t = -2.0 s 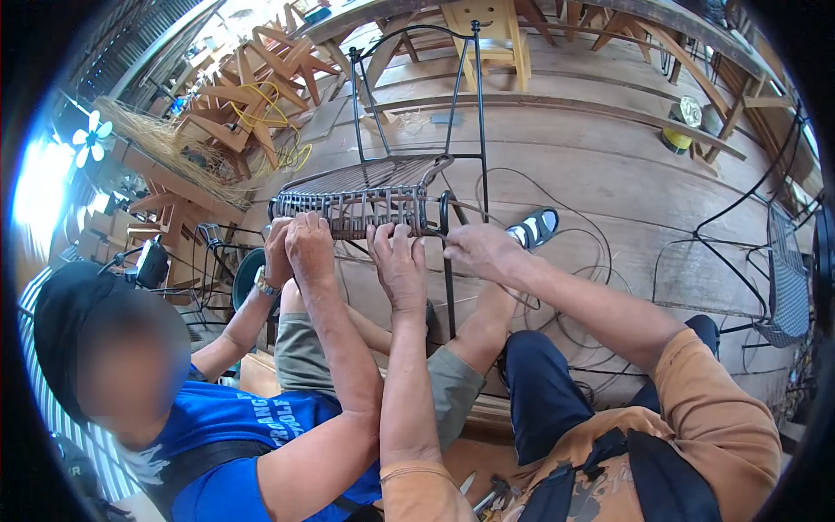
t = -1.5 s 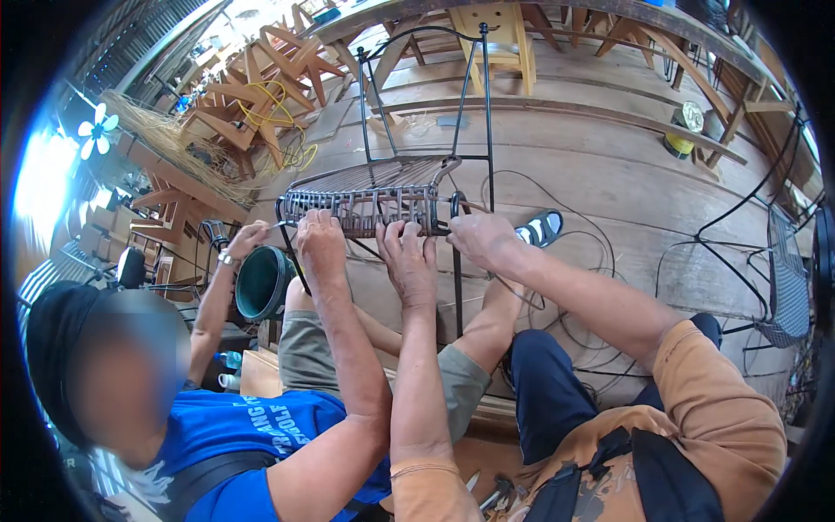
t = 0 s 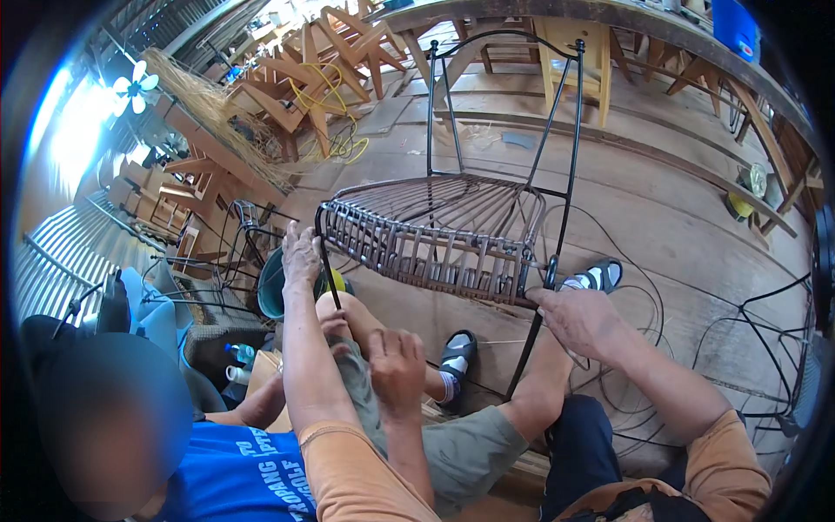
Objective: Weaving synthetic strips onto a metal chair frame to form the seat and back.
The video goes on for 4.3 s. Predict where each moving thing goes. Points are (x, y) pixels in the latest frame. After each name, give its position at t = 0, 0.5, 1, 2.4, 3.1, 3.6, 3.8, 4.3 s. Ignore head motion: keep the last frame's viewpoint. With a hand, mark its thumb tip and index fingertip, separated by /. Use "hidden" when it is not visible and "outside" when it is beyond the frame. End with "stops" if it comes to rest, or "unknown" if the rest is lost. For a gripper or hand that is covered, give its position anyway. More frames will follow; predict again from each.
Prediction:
brown synthetic weaving strip: (424, 286) (432, 288) (452, 297) (452, 297) (452, 297) (399, 280) (396, 286) (394, 287)
left hand: (317, 241)/(311, 230) (319, 245)/(315, 254) (312, 278)/(287, 267) (728, 438)/(740, 424) (692, 413)/(702, 402) (332, 243)/(321, 241) (321, 253)/(307, 244) (309, 243)/(310, 245)
right hand: (547, 315)/(534, 295) (544, 314)/(536, 290) (679, 374)/(682, 353) (740, 412)/(744, 406) (737, 411)/(741, 406) (739, 421)/(742, 417) stops

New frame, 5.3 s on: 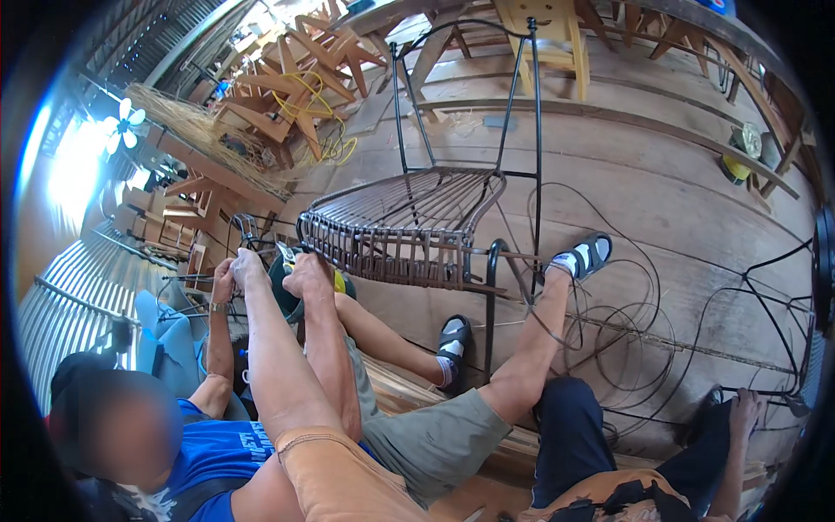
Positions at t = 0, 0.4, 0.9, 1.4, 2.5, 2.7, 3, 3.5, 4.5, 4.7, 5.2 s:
long brown synthetic strip: (624, 339) (624, 339) (624, 339) (624, 339) (609, 343) (584, 353) (623, 365) (622, 364) (507, 236) (557, 239) (597, 240)
brown synthetic weaving strip: (385, 281) (362, 271) (349, 265) (363, 270) (382, 273) stops
left hand: (238, 253)/(246, 261) (238, 241)/(242, 254) (246, 263)/(244, 265) (241, 249)/(238, 245) (550, 370)/(550, 357) (476, 330)/(472, 316) (423, 270)/(420, 256) (421, 268)/(424, 245) (457, 263)/(428, 245) (461, 261)/(434, 243) (464, 262)/(435, 246)
right hand: (738, 398)/(741, 391) (741, 403)/(744, 399) (742, 403)/(744, 397) (735, 393)/(737, 387) (638, 372)/(633, 364) (604, 381)/(597, 375) (644, 402)/(643, 397) (646, 405)/(646, 405) (516, 254)/(527, 254) (567, 262)/(573, 261) (609, 269)/(609, 270)

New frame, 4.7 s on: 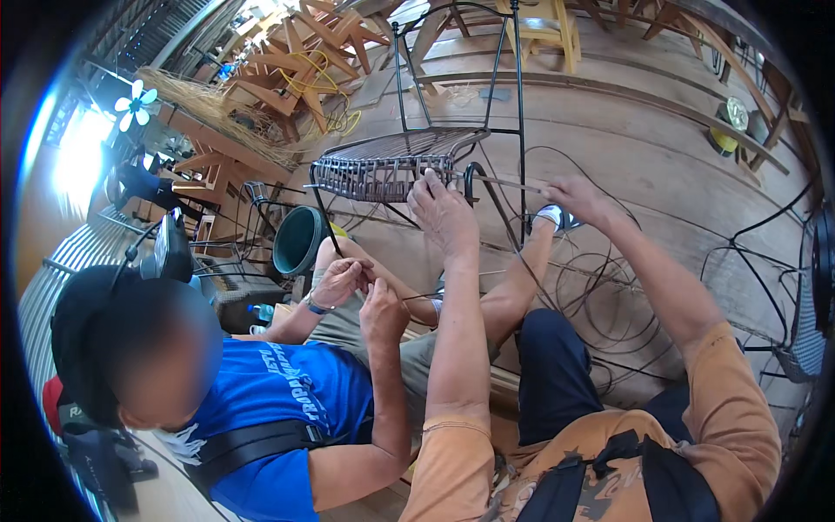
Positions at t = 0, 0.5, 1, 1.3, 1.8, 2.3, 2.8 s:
long brown synthetic strip: (543, 191) (580, 194) (602, 198) (638, 216) (673, 230) (652, 236) (516, 185)
left hand: (450, 189)/(427, 173) (452, 190)/(428, 174) (445, 198)/(423, 203) (426, 207)/(451, 203) (410, 210)/(446, 197) (419, 208)/(455, 203) (428, 201)/(454, 204)
right hand: (541, 192)/(548, 195) (580, 201)/(582, 204) (604, 203)/(606, 204) (641, 217)/(646, 219) (675, 230)/(679, 233) (654, 237)/(659, 240) (516, 203)/(519, 186)

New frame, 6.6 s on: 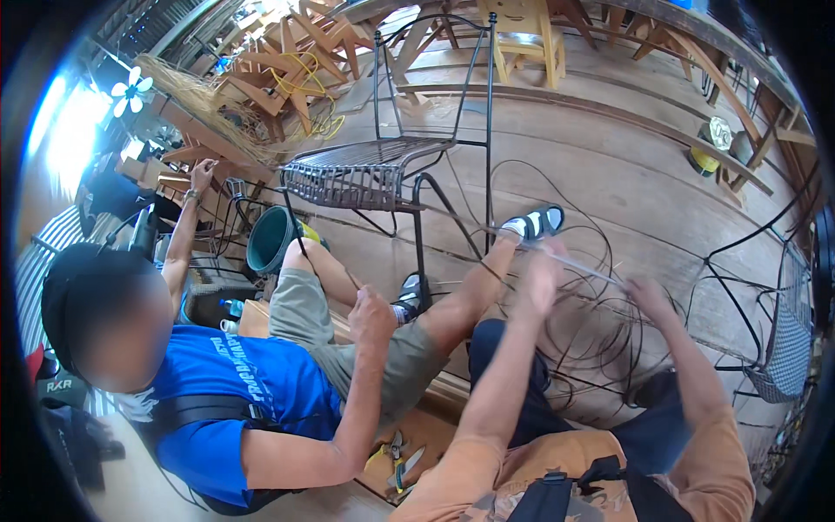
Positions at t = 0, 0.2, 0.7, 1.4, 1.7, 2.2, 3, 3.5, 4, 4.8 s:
long brown synthetic strip: (594, 277) (604, 311) (537, 284) (604, 309) (603, 318) (607, 312) (621, 299) (611, 288) (596, 276) (565, 246)
left hand: (556, 273)/(560, 272) (464, 230)/(486, 235) (579, 315)/(590, 310) (533, 283)/(538, 280) (506, 300)/(509, 294) (559, 338)/(560, 326) (599, 356)/(600, 344) (574, 342)/(577, 327) (564, 349)/(562, 348) (460, 198)/(430, 184)
right hand: (605, 283)/(605, 283) (639, 298)/(641, 299) (480, 230)/(487, 232) (688, 319)/(688, 322) (656, 331)/(657, 332) (656, 330)/(652, 334) (661, 362)/(657, 362) (631, 314)/(624, 311) (577, 289)/(560, 291) (533, 242)/(524, 245)

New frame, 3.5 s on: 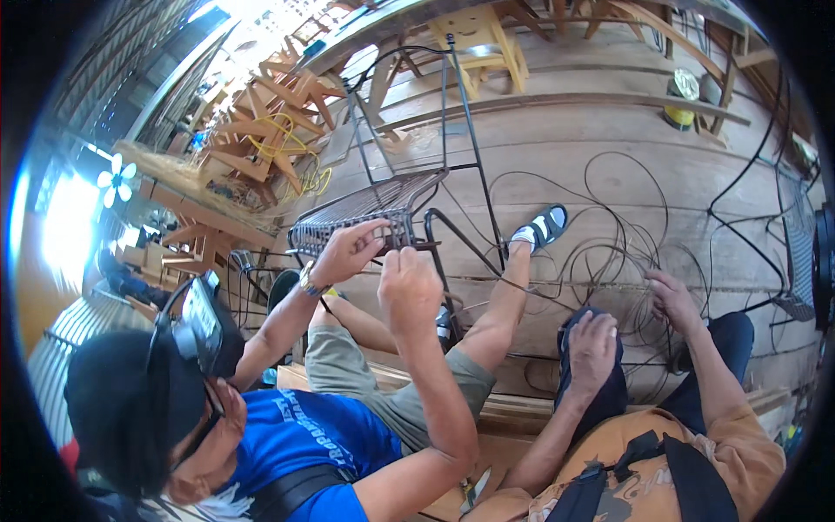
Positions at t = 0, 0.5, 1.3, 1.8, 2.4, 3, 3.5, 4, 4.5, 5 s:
long brown synthetic strip: (626, 268) (610, 262) (576, 244) (623, 259) (611, 292) (615, 284) (551, 276) (616, 292) (620, 295) (623, 294)
left hand: (607, 328)/(605, 314) (600, 337)/(597, 337) (471, 229)/(439, 223) (446, 213)/(430, 221) (596, 270)/(595, 284) (523, 277)/(518, 270) (401, 280)/(399, 271) (533, 349)/(537, 339) (570, 365)/(571, 359) (584, 364)/(582, 360)
right hand: (651, 285)/(644, 284) (597, 280)/(581, 286) (546, 249)/(539, 254) (614, 258)/(609, 264) (607, 327)/(599, 332) (605, 302)/(596, 305) (528, 273)/(517, 276) (604, 312)/(601, 321) (611, 337)/(610, 346) (613, 337)/(612, 344)

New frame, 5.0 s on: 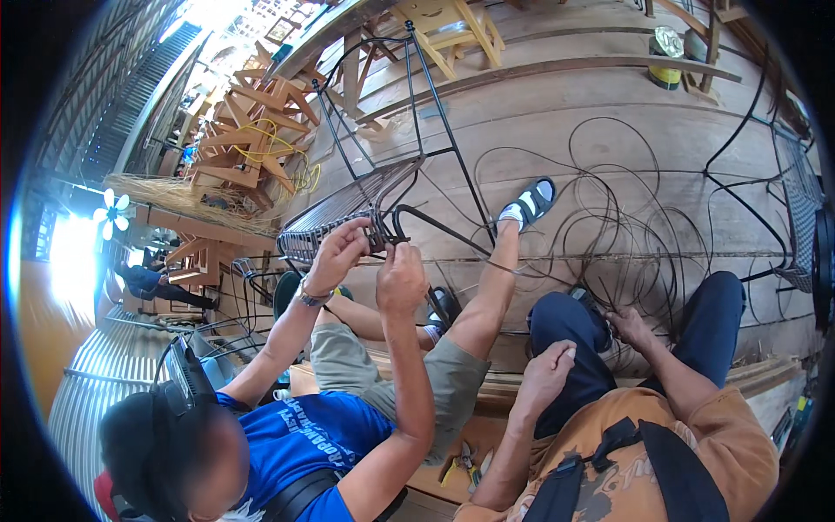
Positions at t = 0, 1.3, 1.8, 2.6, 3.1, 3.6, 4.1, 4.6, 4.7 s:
long brown synthetic strip: (616, 268) (621, 286) (609, 287) (601, 287) (602, 285) (588, 279) (616, 289) stops
left hand: (570, 350)/(570, 345) (587, 323)/(592, 313) (594, 337)/(592, 321) (589, 330)/(589, 324) (587, 330)/(587, 326) (551, 318)/(545, 311) (587, 347)/(585, 341) (592, 349)/(589, 346) (595, 347)/(592, 346)
right hand: (608, 313)/(609, 320) (610, 341)/(603, 352) (611, 339)/(604, 344) (618, 337)/(606, 327) (616, 340)/(606, 331) (579, 334)/(574, 326) (610, 353)/(604, 348) stops

